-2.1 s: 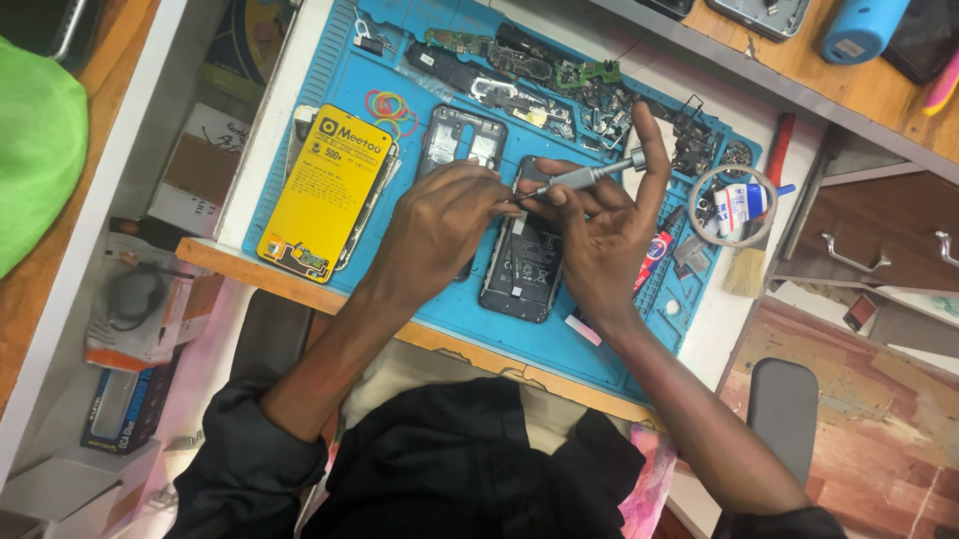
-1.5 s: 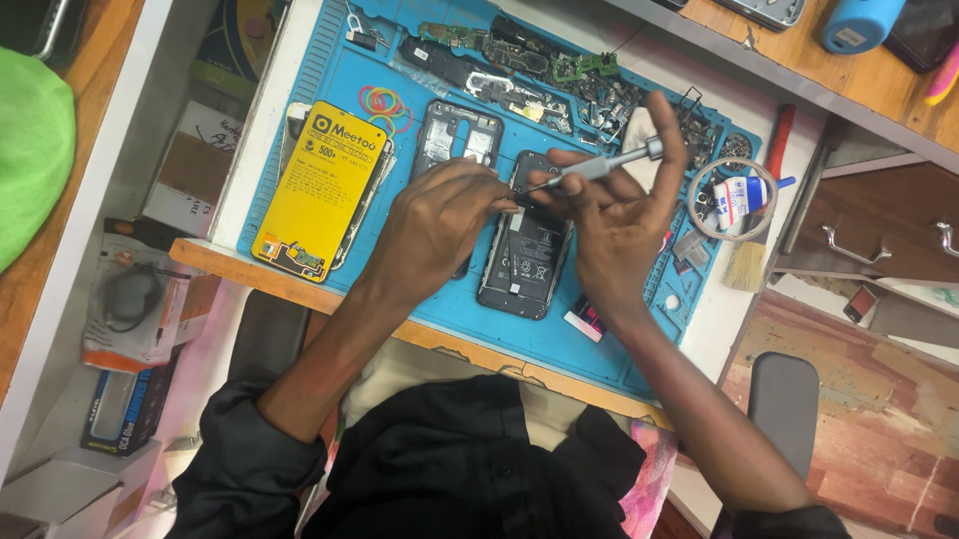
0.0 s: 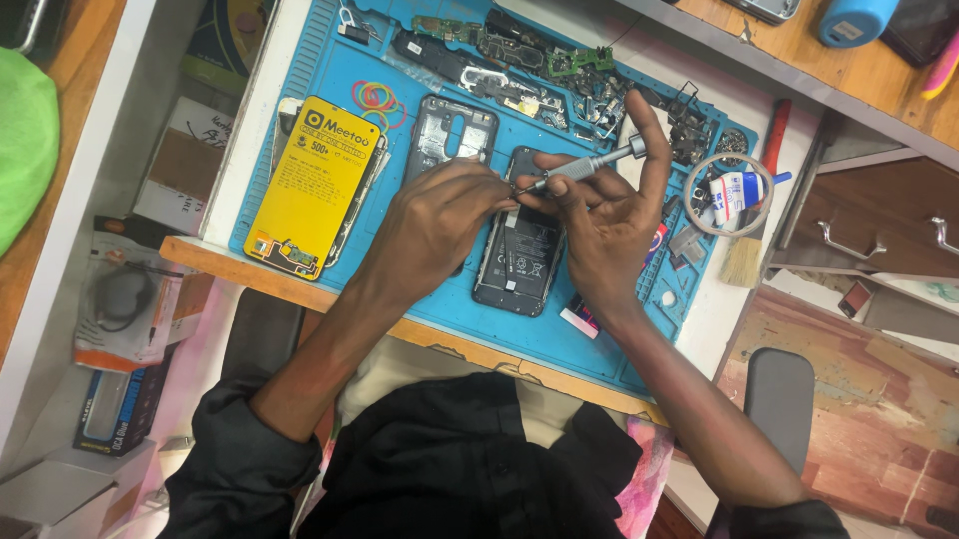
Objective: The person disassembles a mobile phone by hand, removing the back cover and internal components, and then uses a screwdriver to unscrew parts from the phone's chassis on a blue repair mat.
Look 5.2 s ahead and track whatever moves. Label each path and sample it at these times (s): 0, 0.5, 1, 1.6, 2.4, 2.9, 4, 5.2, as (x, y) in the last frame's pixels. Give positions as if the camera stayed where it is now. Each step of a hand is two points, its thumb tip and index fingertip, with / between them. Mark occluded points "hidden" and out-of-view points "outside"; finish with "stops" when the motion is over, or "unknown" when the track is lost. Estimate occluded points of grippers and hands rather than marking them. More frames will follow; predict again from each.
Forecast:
silver precision screwdriver: (581, 168) (581, 172) (640, 144) (645, 135) (647, 133) (616, 144) (618, 149) (612, 143)
left hand: (495, 207)/(504, 191) (504, 203)/(502, 190) (496, 210)/(503, 202) (509, 224)/(508, 209) (509, 224)/(509, 205) (511, 223)/(508, 208) (538, 228)/(561, 186) (529, 205)/(525, 195)
right hand: (559, 178)/(641, 105) (555, 182)/(636, 114) (612, 143)/(715, 87) (626, 141)/(704, 77) (627, 140)/(698, 76) (609, 157)/(630, 86) (626, 154)/(620, 102) (612, 160)/(628, 89)

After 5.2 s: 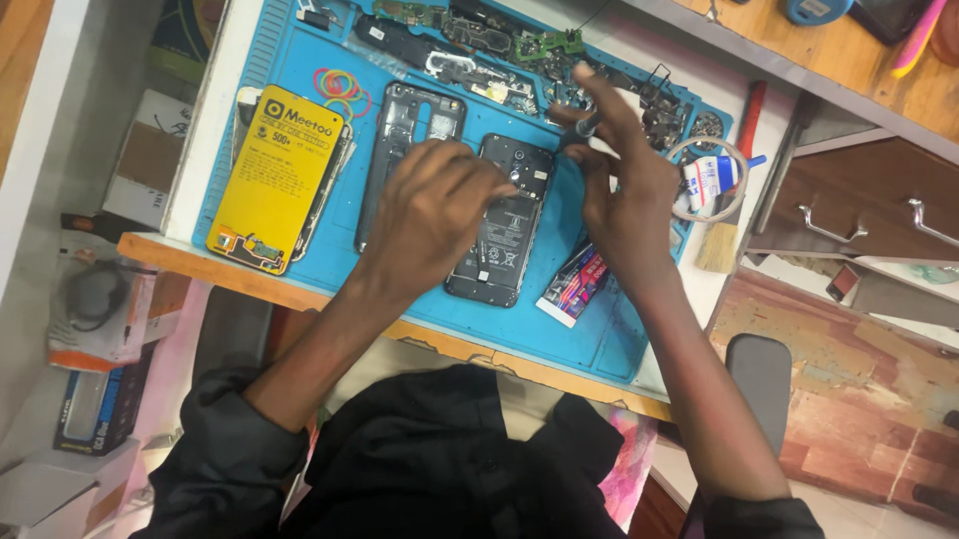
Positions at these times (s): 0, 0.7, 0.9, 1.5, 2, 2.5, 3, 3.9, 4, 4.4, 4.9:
silver precision screwdriver: (583, 129) (561, 154) (559, 153) (559, 152) (557, 156) (564, 149) (541, 150) (529, 156) (511, 165) (500, 164) (491, 162)
left hand: (501, 194)/(497, 184) (477, 183)/(483, 173) (478, 184)/(484, 170) (479, 185)/(488, 167) (483, 185)/(487, 170) (462, 172)/(469, 162) (462, 159)/(460, 149) (456, 160)/(460, 150) (456, 160)/(459, 149) (457, 155)/(449, 153) (445, 156)/(446, 144)
right hand: (585, 146)/(594, 71) (544, 164)/(624, 96) (542, 165)/(619, 97) (544, 162)/(618, 94) (540, 167)/(618, 101) (544, 161)/(620, 93) (517, 163)/(587, 88) (503, 178)/(561, 103) (496, 187)/(528, 115) (504, 188)/(491, 125) (502, 182)/(479, 124)

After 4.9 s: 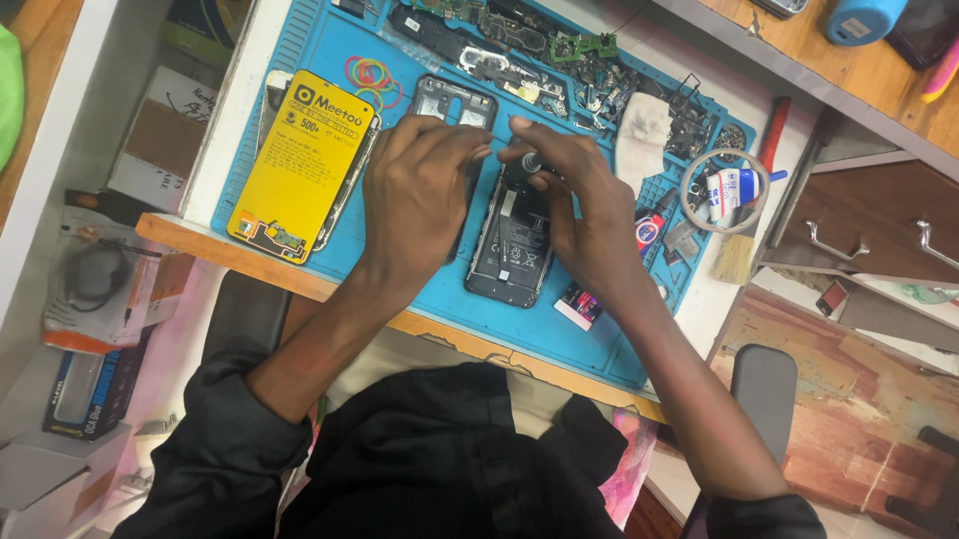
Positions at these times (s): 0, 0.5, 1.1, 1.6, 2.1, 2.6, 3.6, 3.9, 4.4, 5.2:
silver precision screwdriver: (529, 162) (534, 162) (577, 152) (568, 161) (600, 151) (615, 136) (561, 154) (569, 152) (591, 145) (584, 146)
left hand: (479, 153)/(481, 140) (490, 159)/(484, 151) (492, 170)/(492, 162) (495, 177)/(501, 164) (520, 198)/(513, 134) (515, 196)/(508, 157) (511, 196)/(507, 155) (508, 202)/(519, 177) (515, 206)/(517, 178) (517, 205)/(513, 167)
right hand: (535, 183)/(523, 123) (533, 180)/(523, 130) (561, 165)/(644, 105) (556, 174)/(636, 113) (588, 161)/(679, 111) (606, 142)/(691, 90) (581, 168)/(590, 101) (580, 160)/(609, 101) (584, 156)/(644, 96) (577, 156)/(634, 95)

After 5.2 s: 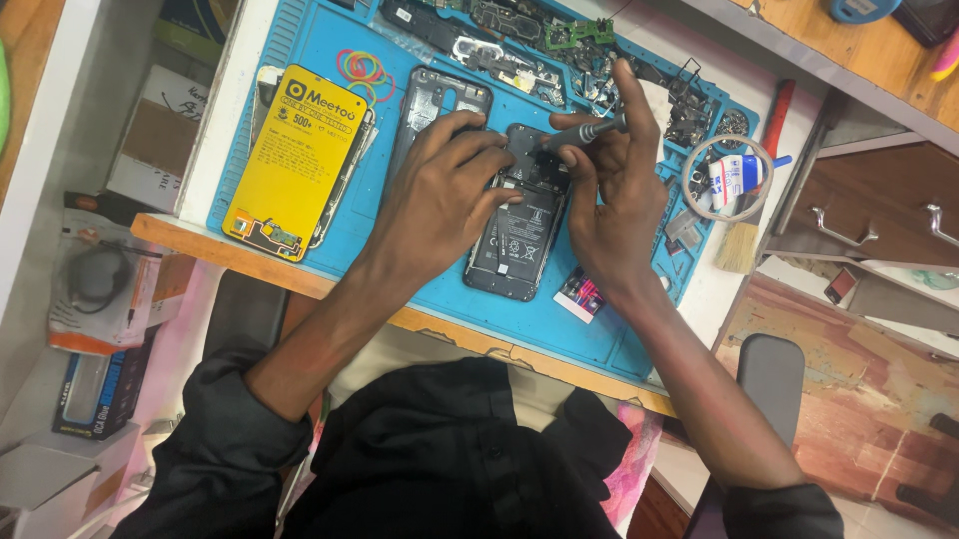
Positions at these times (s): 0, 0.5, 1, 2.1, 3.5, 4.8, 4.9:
silver precision screwdriver: (578, 135) (570, 141) (609, 128) (559, 159) (545, 165) (651, 144) (633, 161)
left hand: (512, 198)/(507, 158) (514, 198)/(506, 157) (514, 199)/(507, 156) (513, 197)/(506, 157) (490, 163)/(504, 137) (512, 168)/(504, 157) (514, 170)/(504, 159)
right hand: (572, 146)/(628, 80) (579, 155)/(604, 84) (598, 139)/(671, 76) (571, 170)/(578, 102) (563, 178)/(536, 130) (613, 141)/(656, 82) (613, 145)/(638, 109)

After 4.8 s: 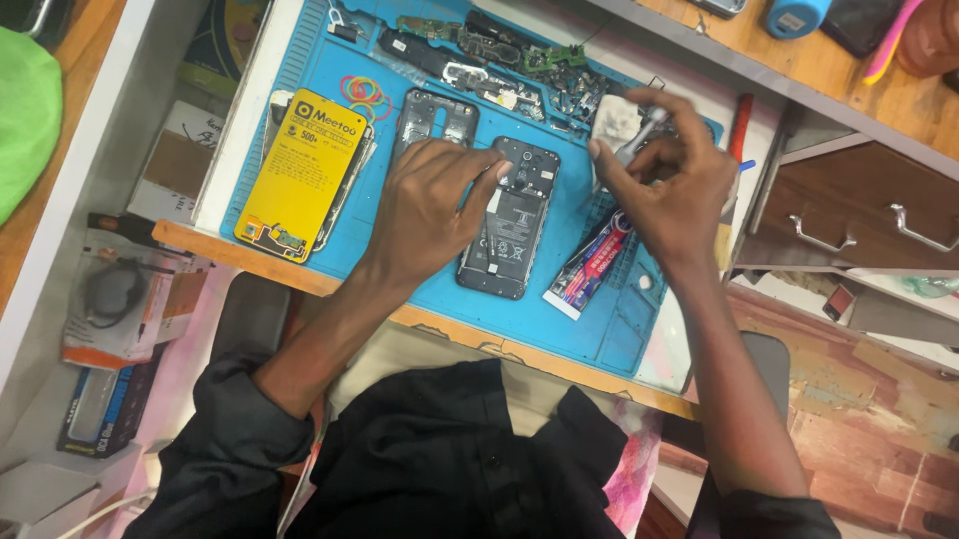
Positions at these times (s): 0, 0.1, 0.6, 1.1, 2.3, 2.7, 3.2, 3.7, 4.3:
silver precision screwdriver: (626, 150) (612, 167) (589, 201) (567, 186) (480, 197) (456, 207) (436, 198) (523, 174) (536, 177)
left hand: (504, 173)/(497, 163) (506, 174)/(497, 166) (501, 173)/(495, 165) (435, 140)/(445, 113) (406, 148)/(400, 126) (409, 148)/(403, 125) (398, 133)/(396, 122) (435, 170)/(433, 143) (481, 216)/(461, 206)
right hand: (593, 149)/(627, 97) (594, 154)/(615, 122) (581, 168)/(594, 143) (578, 175)/(591, 132) (470, 223)/(506, 127) (443, 237)/(476, 139) (423, 229)/(450, 141) (501, 193)/(557, 119) (519, 190)/(575, 123)

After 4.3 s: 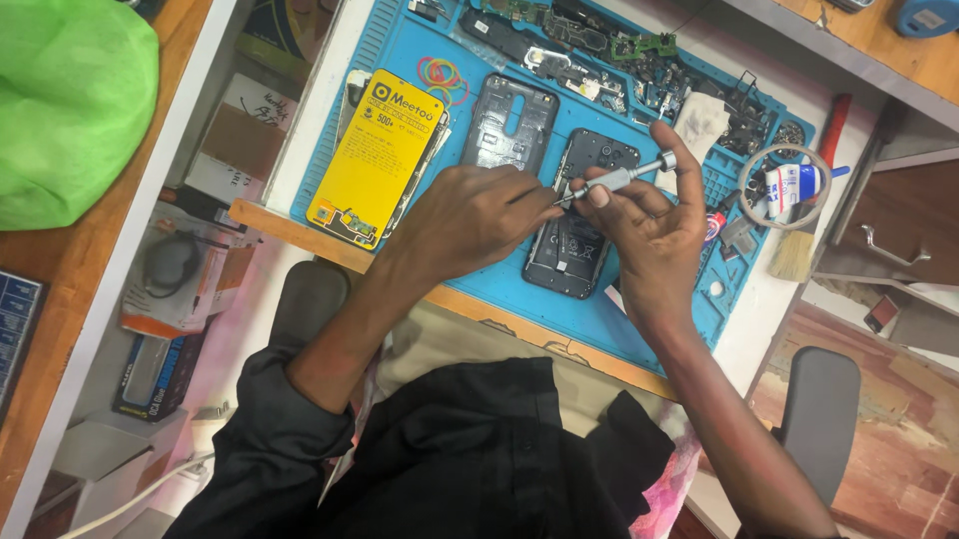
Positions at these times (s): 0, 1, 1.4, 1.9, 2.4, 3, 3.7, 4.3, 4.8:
silver precision screwdriver: (614, 180) (618, 181) (627, 181) (659, 261) stops
left hand: (555, 216)/(535, 204) (540, 211)/(548, 198) (537, 210)/(542, 199) (537, 227)/(553, 225) (559, 291)/(565, 288) (563, 291)/(576, 283) (567, 296)/(575, 288) stops
right hand: (598, 193)/(661, 126) (602, 194)/(663, 130) (613, 193)/(677, 130) (636, 264)/(687, 210) stops

